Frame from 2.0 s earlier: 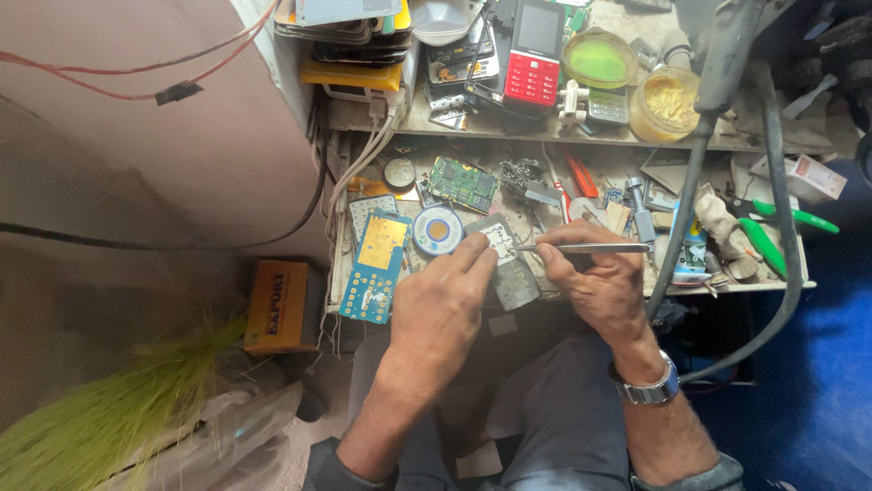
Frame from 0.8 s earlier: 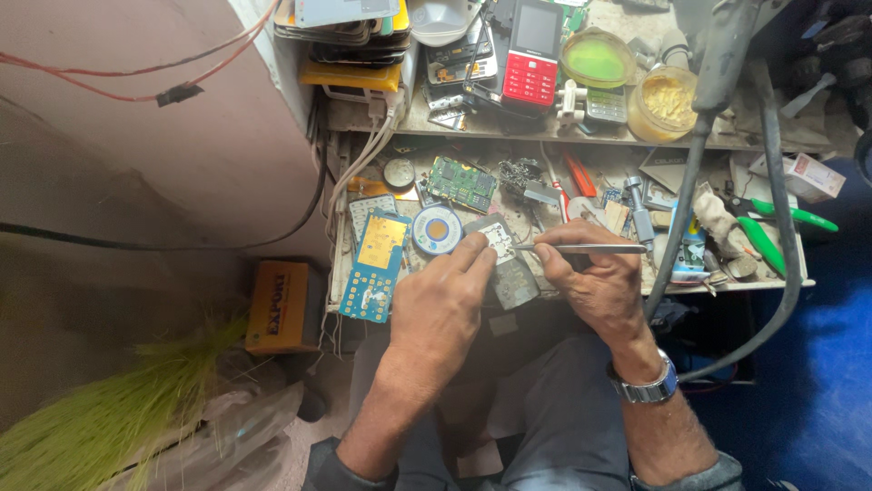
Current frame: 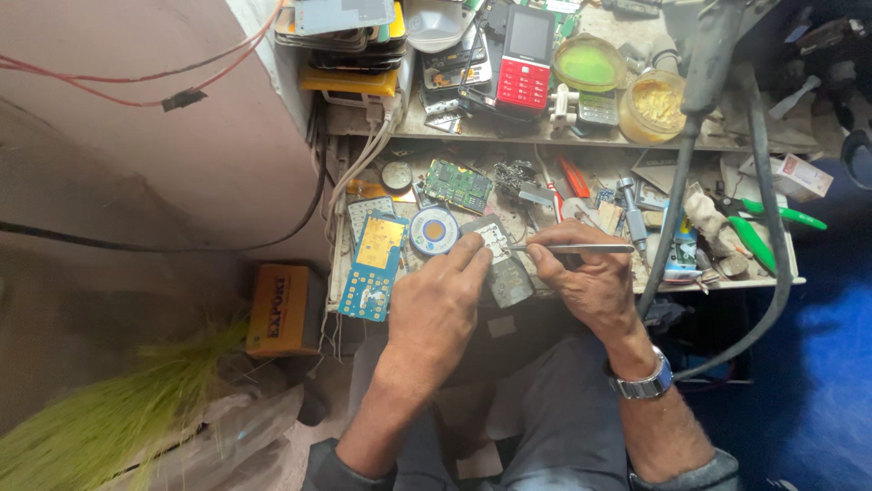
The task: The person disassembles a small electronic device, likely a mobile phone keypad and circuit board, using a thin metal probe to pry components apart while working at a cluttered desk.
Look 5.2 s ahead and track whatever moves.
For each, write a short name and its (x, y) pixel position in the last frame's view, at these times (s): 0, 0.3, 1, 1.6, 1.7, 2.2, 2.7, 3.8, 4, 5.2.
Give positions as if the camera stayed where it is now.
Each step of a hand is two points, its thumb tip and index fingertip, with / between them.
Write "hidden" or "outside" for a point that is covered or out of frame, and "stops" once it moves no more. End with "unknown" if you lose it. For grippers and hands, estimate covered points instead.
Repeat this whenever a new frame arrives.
metal tweezers: (572, 248) (586, 243) (622, 209) (602, 244) (602, 244) (602, 244) (602, 244) (602, 244) (602, 244) (592, 236)
white dotted keypad membrane: (492, 244) (492, 246) (491, 263) (487, 293) (484, 289) (483, 282) (480, 273) (486, 284) (485, 286) (471, 277)
left hand: (469, 282)/(484, 252) (469, 277)/(483, 254) (466, 295)/(480, 273) (459, 320)/(474, 297) (458, 316)/(471, 295) (452, 299)/(467, 280) (437, 277)/(455, 259) (471, 296)/(477, 293) (472, 295)/(480, 293) (458, 287)/(465, 290)
right hand: (532, 249)/(533, 241) (550, 241)/(547, 236) (583, 216)/(585, 209) (520, 288)/(508, 260) (511, 296)/(498, 275) (507, 293)/(502, 292) (509, 279)/(507, 279) (516, 300)/(518, 292) (503, 307)/(509, 295) (608, 258)/(615, 241)

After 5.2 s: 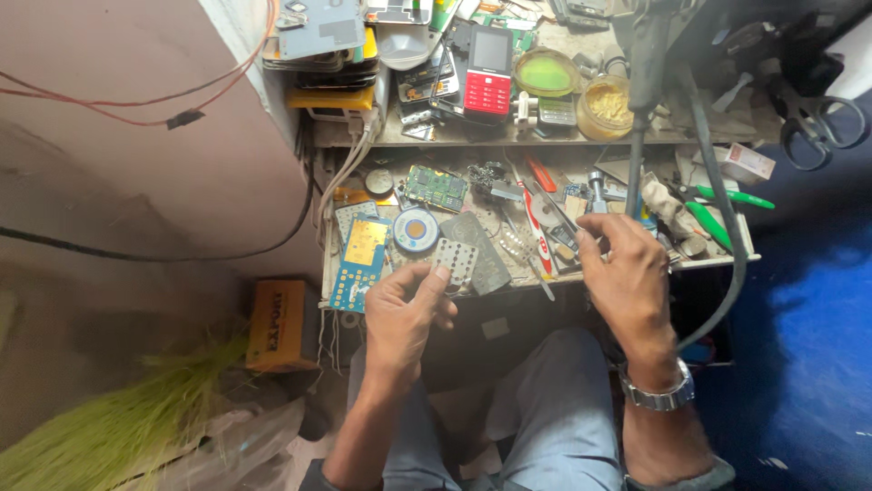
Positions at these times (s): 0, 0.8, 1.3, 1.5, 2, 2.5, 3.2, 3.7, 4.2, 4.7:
metal tweezers: (563, 215) (532, 237) (532, 240) (532, 241) (533, 243) (538, 248) (535, 262) (536, 259) (540, 269) (541, 288)
left hand: (444, 270)/(451, 274) (458, 267)/(467, 272) (461, 269)/(468, 267) (461, 270)/(469, 268) (462, 270)/(470, 267) (458, 269)/(469, 269) (452, 271)/(464, 270) (457, 275)/(466, 272) (455, 273)/(466, 275) (452, 270)/(461, 277)
right hand: (579, 235)/(584, 219) (511, 255)/(518, 230) (508, 252)/(508, 239) (507, 252)/(506, 242) (507, 255)/(505, 243) (508, 262)/(513, 246) (507, 273)/(519, 255) (511, 270)/(518, 254) (513, 280)/(522, 263) (505, 294)/(516, 277)

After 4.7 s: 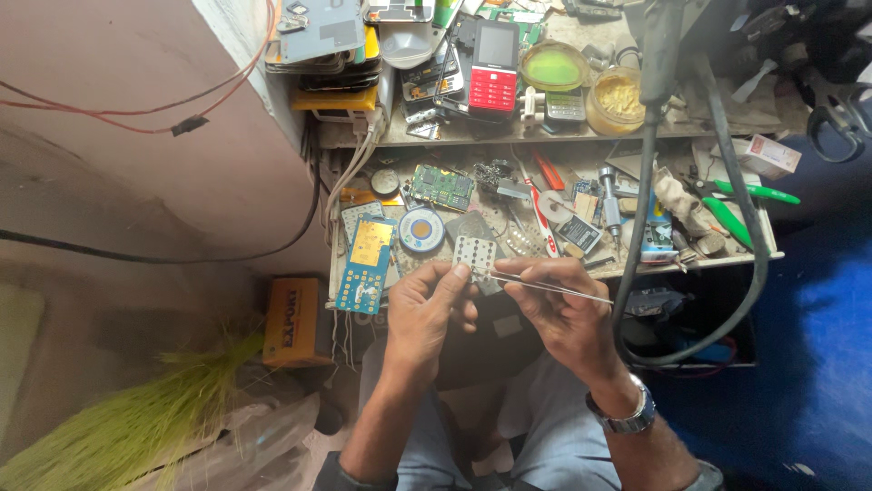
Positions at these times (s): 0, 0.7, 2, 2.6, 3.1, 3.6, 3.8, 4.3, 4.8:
metal tweezers: (550, 288) (550, 284) (549, 248) (539, 233) stops
white dotted keypad membrane: (474, 258) (473, 260) (451, 257) (462, 248) stops
left hand: (460, 268)/(470, 276) (461, 270)/(471, 275) (443, 265)/(451, 273) (453, 253)/(464, 258) (456, 256)/(468, 254) (458, 261)/(472, 260) (458, 261)/(473, 263) (458, 261)/(471, 263) (453, 256)/(465, 265)
right hand: (514, 293)/(526, 277) (515, 286)/(526, 272) (521, 256)/(524, 241) (511, 241)/(504, 235) (507, 239)/(501, 233) (511, 234)/(504, 233) (514, 233)/(507, 232) (513, 238)/(504, 235) (517, 240)/(508, 237)

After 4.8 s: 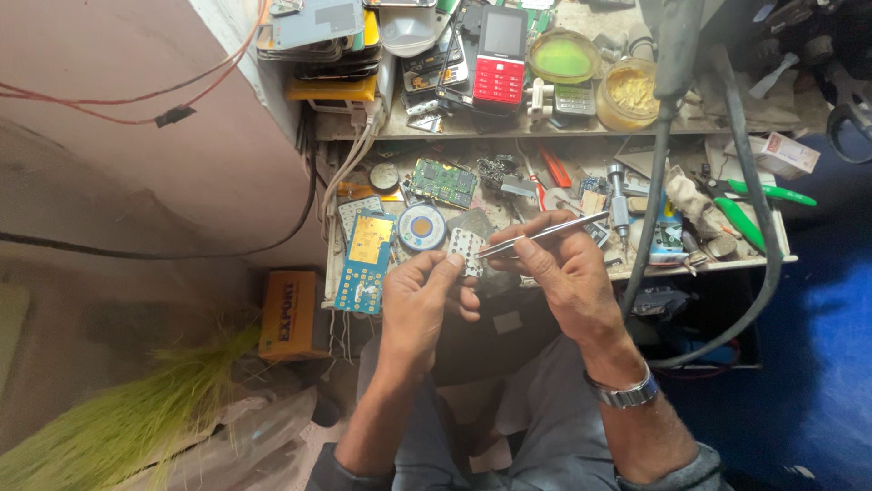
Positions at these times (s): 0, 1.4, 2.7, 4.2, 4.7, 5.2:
metal tweezers: (544, 233) (541, 275) (545, 286) (538, 294) (519, 315) (531, 310)
right hand: (524, 241)/(514, 238) (507, 278)/(519, 264) (506, 284)/(523, 269) (502, 287)/(520, 274) (492, 295)/(504, 289) (502, 295)/(520, 289)

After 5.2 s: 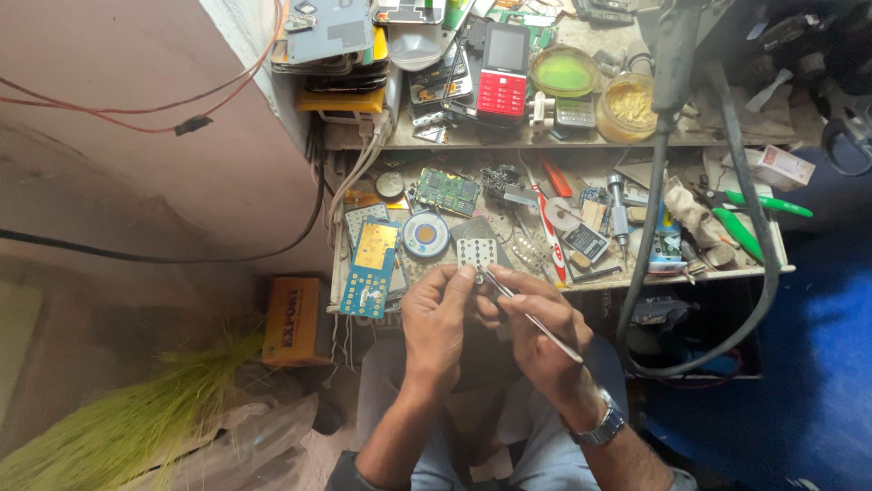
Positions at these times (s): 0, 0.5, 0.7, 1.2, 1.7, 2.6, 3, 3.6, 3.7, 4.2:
metal tweezers: (531, 316) (545, 309) (552, 293) (555, 258) (574, 252) (543, 226) (542, 221) stops
white dotted keypad membrane: (477, 258) (479, 257) (478, 258) (478, 254) (441, 237) (471, 232) stops
left hand: (467, 269)/(483, 276) (471, 267)/(483, 267) (471, 268)/(482, 267) (470, 262)/(480, 266) (434, 249)/(442, 246) (463, 239)/(472, 238) stops
right hand: (503, 301)/(520, 295) (514, 301)/(536, 290) (521, 293)/(539, 278) (531, 266)/(538, 250) (549, 255)/(558, 239) (521, 229)/(520, 218) (516, 225)/(509, 218) stops

